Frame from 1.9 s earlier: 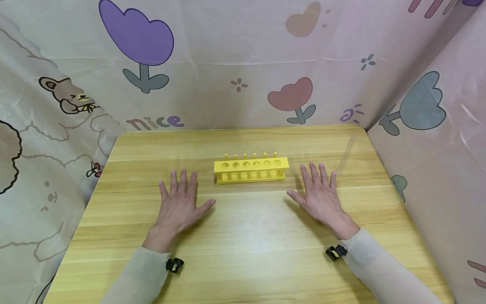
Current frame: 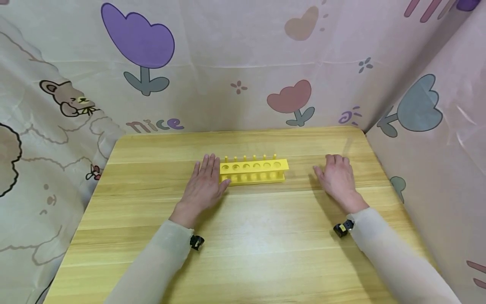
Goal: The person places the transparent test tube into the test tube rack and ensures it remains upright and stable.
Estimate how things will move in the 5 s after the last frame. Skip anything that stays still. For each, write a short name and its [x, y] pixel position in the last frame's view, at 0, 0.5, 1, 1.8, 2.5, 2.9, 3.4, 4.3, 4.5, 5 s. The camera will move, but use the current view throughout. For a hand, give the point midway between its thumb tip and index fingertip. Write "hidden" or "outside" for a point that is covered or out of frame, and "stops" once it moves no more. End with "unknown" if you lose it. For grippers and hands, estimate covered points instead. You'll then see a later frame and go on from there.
transparent test tube: [346, 149] [346, 149] [342, 157] [339, 154] [332, 142] [325, 143] [318, 140] [274, 140] [268, 142] [262, 148]
right hand: [320, 162] [345, 150] [343, 156] [339, 148] [326, 142] [321, 147] [312, 144] [266, 146] [260, 148] [256, 155]

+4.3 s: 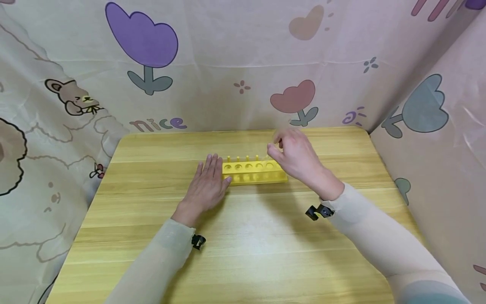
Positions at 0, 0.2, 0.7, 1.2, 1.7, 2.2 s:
transparent test tube: [277, 140] [271, 142] [266, 148] [263, 155] stops
right hand: [269, 146] [263, 148] [259, 155] [257, 161] stops

